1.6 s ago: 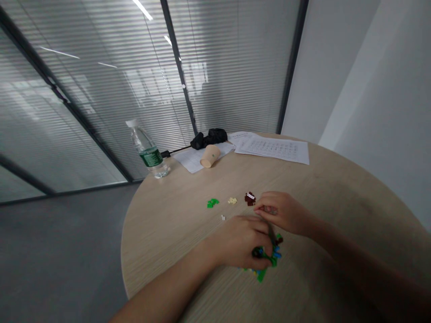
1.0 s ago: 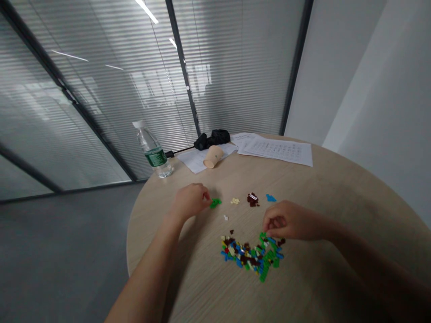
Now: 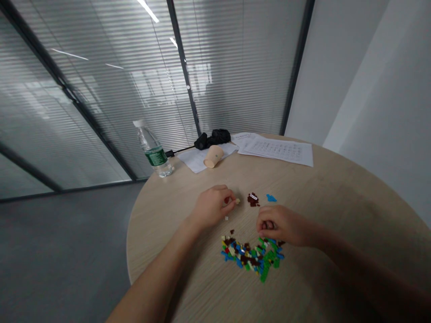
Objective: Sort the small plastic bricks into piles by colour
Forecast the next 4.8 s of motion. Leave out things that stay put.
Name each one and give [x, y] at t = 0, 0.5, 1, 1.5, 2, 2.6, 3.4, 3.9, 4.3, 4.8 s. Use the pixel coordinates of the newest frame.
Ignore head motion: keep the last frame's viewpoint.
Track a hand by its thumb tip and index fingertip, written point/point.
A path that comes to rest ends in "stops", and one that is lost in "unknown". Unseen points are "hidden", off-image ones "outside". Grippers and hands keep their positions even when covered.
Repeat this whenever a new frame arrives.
green brick: [259, 234] [254, 215] [230, 196] [218, 200] hidden hidden hidden hidden hidden hidden
green brick: hidden hidden hidden [263, 232] [260, 222] [253, 212] [216, 201] hidden hidden hidden
green brick: hidden hidden hidden hidden hidden hidden [271, 235] [270, 234] [265, 223] [254, 211]
left hand: [233, 202]/[233, 204] [252, 222]/[251, 215] [231, 198]/[232, 198] [215, 199]/[216, 201] [220, 196]/[221, 195] [252, 213]/[250, 215] [215, 198]/[214, 199] [224, 204]/[225, 206] [223, 201]/[224, 202] [255, 214]/[255, 211]
right hand: [260, 235]/[263, 236] [254, 218]/[257, 216] [259, 216]/[260, 216] [267, 231]/[266, 233] [262, 223]/[264, 225] [254, 214]/[254, 217] [262, 214]/[261, 217] [274, 231]/[271, 234] [268, 222]/[267, 226] [252, 212]/[254, 218]

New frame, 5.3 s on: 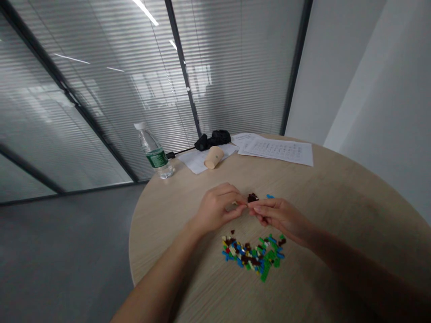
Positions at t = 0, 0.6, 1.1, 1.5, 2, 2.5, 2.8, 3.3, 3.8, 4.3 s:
green brick: [246, 206] [215, 200] hidden hidden hidden hidden hidden hidden hidden hidden
green brick: [281, 237] [281, 237] [280, 238] [280, 238] [277, 228] [257, 219] [245, 210] [215, 200] hidden hidden
left hand: [242, 204]/[242, 206] [212, 201]/[212, 202] [215, 195]/[215, 198] [218, 197]/[218, 200] [235, 204]/[235, 205] [258, 222]/[256, 218] [245, 209]/[243, 209] [214, 199]/[213, 200] [213, 199]/[212, 200] [219, 197]/[217, 198]
right hand: [253, 210]/[248, 211] [275, 226]/[277, 229] [285, 233]/[278, 237] [293, 236]/[280, 242] [280, 230]/[278, 232] [257, 222]/[259, 216] [258, 216]/[256, 210] [260, 214]/[256, 210] [275, 236]/[270, 238] [272, 239]/[267, 238]

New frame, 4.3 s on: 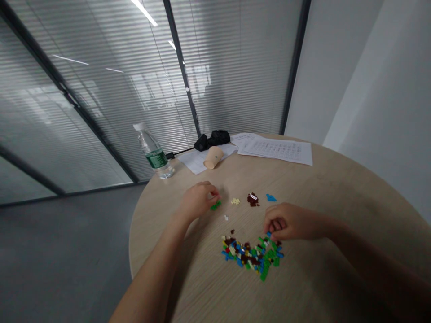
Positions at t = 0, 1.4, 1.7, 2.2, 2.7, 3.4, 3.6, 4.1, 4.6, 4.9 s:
blue brick: [269, 234] [267, 194] [267, 196] hidden hidden hidden hidden hidden hidden hidden
green brick: hidden [263, 237] [260, 238] [214, 200] [214, 201] hidden hidden hidden hidden hidden
green brick: hidden hidden hidden hidden hidden [260, 216] [254, 219] [225, 201] [213, 202] hidden
left hand: [218, 197]/[217, 199] [259, 240]/[262, 241] [257, 238]/[259, 241] [213, 201]/[213, 202] [209, 202]/[210, 202] [243, 211]/[242, 208] [253, 222]/[250, 217] [225, 203]/[225, 203] [210, 202]/[209, 202] [213, 198]/[212, 199]
right hand: [272, 238]/[267, 237] [270, 197]/[266, 196] [270, 198]/[265, 197] [270, 199]/[266, 199] [267, 223]/[267, 225] [262, 219]/[261, 222] [255, 220]/[257, 216] [256, 214]/[255, 211] [260, 218]/[260, 218] [272, 237]/[269, 238]

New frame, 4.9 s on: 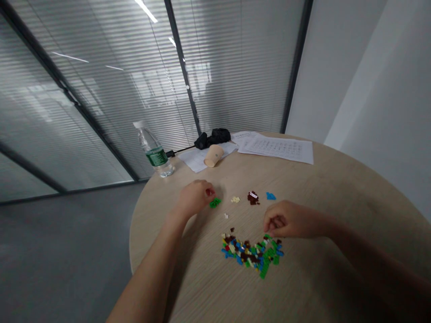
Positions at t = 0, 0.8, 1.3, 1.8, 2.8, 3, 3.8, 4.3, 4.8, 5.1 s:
green brick: [266, 236] [254, 218] [228, 199] [211, 200] hidden hidden hidden hidden hidden hidden
brown brick: hidden hidden hidden hidden [264, 236] [264, 236] [267, 239] [259, 202] stops
left hand: [213, 196]/[213, 197] [251, 220]/[250, 215] [227, 200]/[227, 202] [209, 199]/[209, 200] [232, 203]/[233, 204] [236, 206]/[236, 208] [238, 211]/[240, 213] [251, 230]/[255, 232] [250, 228]/[253, 231] [249, 227]/[251, 230]
right hand: [272, 235]/[268, 236] [258, 219]/[260, 222] [257, 210]/[256, 211] [257, 214]/[257, 215] [270, 239]/[264, 241] [269, 239]/[265, 240] [272, 239]/[269, 242] [260, 202]/[260, 203] [265, 197]/[262, 199] [289, 233]/[282, 233]

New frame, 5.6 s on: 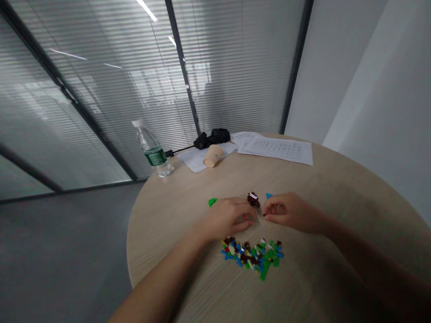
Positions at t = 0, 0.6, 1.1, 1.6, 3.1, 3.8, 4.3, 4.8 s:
brown brick: [264, 214] [252, 195] hidden hidden hidden hidden hidden hidden
white brick: hidden [262, 241] [262, 241] [264, 242] hidden hidden hidden [223, 217]
white brick: hidden hidden hidden hidden [267, 246] [255, 213] [251, 215] [220, 215]
left hand: [251, 224]/[255, 222] [250, 225]/[252, 226] [258, 234]/[260, 234] [261, 239]/[264, 244] [228, 219]/[231, 217] [245, 215]/[245, 211] [253, 217]/[250, 218] [218, 210]/[221, 212]
right hand: [267, 218]/[266, 219] [256, 198]/[252, 198] [260, 196]/[256, 198] [263, 203]/[258, 207] [274, 247]/[269, 248] [255, 216]/[256, 217] [251, 216]/[254, 220] [255, 213]/[255, 214]

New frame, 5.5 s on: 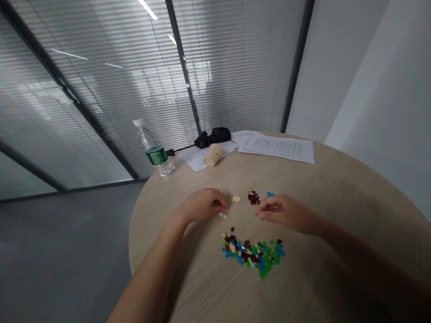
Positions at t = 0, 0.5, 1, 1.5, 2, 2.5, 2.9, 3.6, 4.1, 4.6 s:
green brick: hidden hidden [268, 241] [260, 223] [259, 222] [254, 216] [233, 196] [215, 199] hidden hidden
brown brick: [280, 241] [280, 241] [280, 241] [280, 241] [280, 241] [280, 241] [280, 241] [280, 241] [279, 240] [268, 214]
left hand: [221, 209]/[225, 211] [228, 217]/[228, 219] [224, 211]/[227, 214] [224, 213]/[228, 216] [223, 219]/[227, 216] [254, 218]/[254, 219] [230, 198]/[230, 201] [213, 198]/[211, 200] [212, 198]/[210, 200] [221, 196]/[221, 198]
right hand: [258, 217]/[257, 218] [275, 234]/[272, 237] [275, 238]/[271, 242] [262, 224]/[262, 225] [260, 222]/[261, 223] [251, 219]/[256, 211] [254, 210]/[253, 203] [280, 236]/[275, 239] [287, 240]/[281, 244] [272, 214]/[271, 218]

